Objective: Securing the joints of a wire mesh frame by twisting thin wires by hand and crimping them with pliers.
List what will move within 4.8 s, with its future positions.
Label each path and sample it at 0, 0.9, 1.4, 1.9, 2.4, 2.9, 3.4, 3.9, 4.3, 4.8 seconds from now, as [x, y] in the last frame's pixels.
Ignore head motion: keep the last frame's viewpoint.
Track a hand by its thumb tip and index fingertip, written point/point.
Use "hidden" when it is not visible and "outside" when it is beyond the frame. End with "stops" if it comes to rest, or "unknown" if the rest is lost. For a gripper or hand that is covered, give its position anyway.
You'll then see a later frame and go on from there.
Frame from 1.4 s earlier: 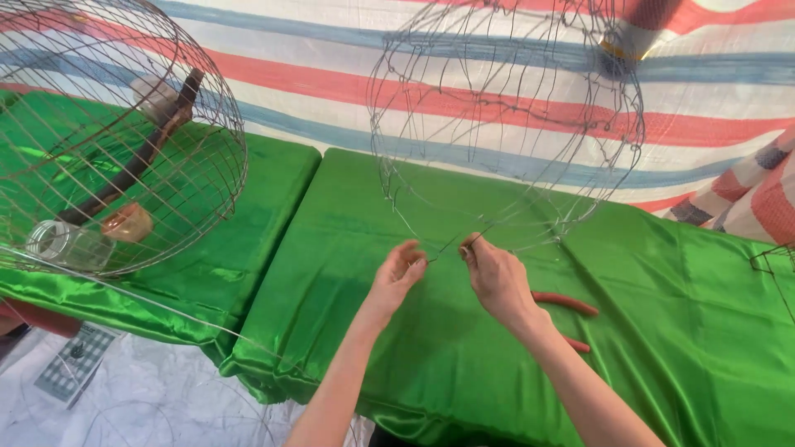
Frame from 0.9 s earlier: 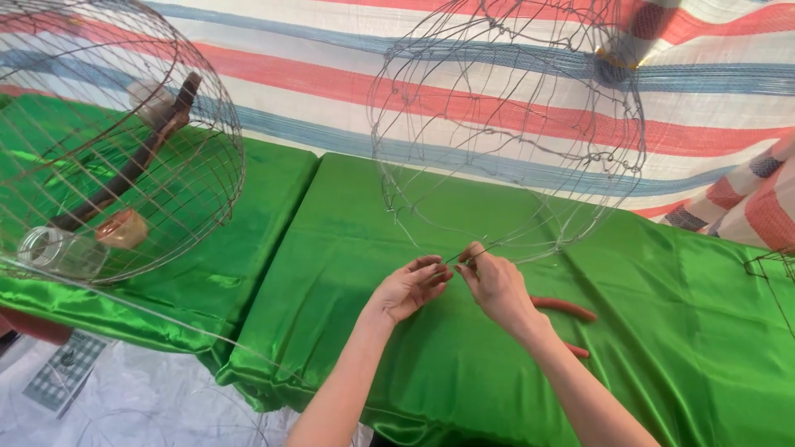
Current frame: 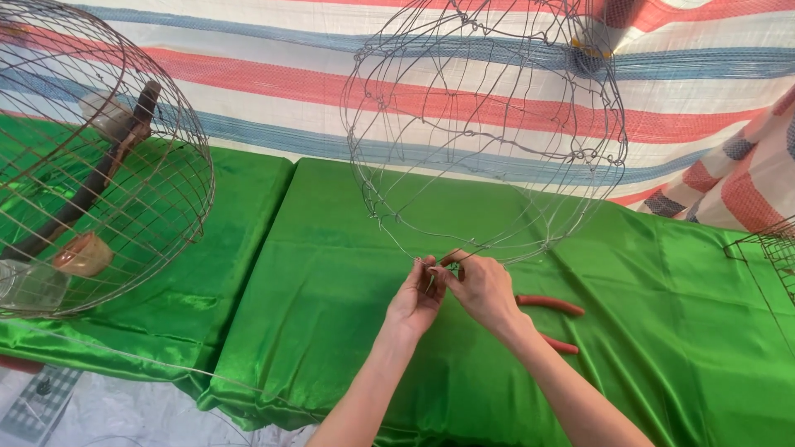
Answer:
handmade silver wire cage frame: [484, 124] [487, 125] [488, 123] [487, 124] [491, 133] [502, 131] [502, 130] [506, 127] [522, 139] [526, 144]
left hand: [418, 261]/[427, 260] [419, 253]/[430, 260] [420, 256]/[430, 266] [418, 262]/[437, 261] [405, 143]/[391, 105] [492, 131]/[480, 89] [479, 84]/[470, 93] [470, 80]/[490, 44] [469, 103]/[500, 69] [478, 142]/[515, 118]
right hand: [440, 270]/[444, 267] [433, 271]/[434, 263] [438, 272]/[441, 266] [437, 278]/[443, 274] [441, 284]/[445, 281] [440, 280]/[449, 280] [444, 276]/[455, 276] [450, 281]/[461, 282] [454, 296]/[468, 299] [455, 312]/[468, 311]

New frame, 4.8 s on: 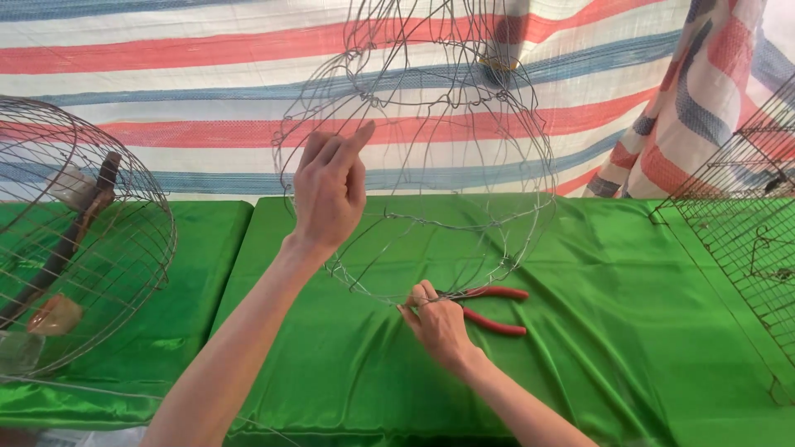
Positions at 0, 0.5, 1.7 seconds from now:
handmade silver wire cage frame: [415, 149] [391, 180] [424, 177]
left hand: [352, 152]/[375, 128] [330, 218]/[345, 193] [381, 320]/[391, 316]
right hand: [402, 310]/[412, 307] [385, 341]/[398, 339] [391, 333]/[399, 325]

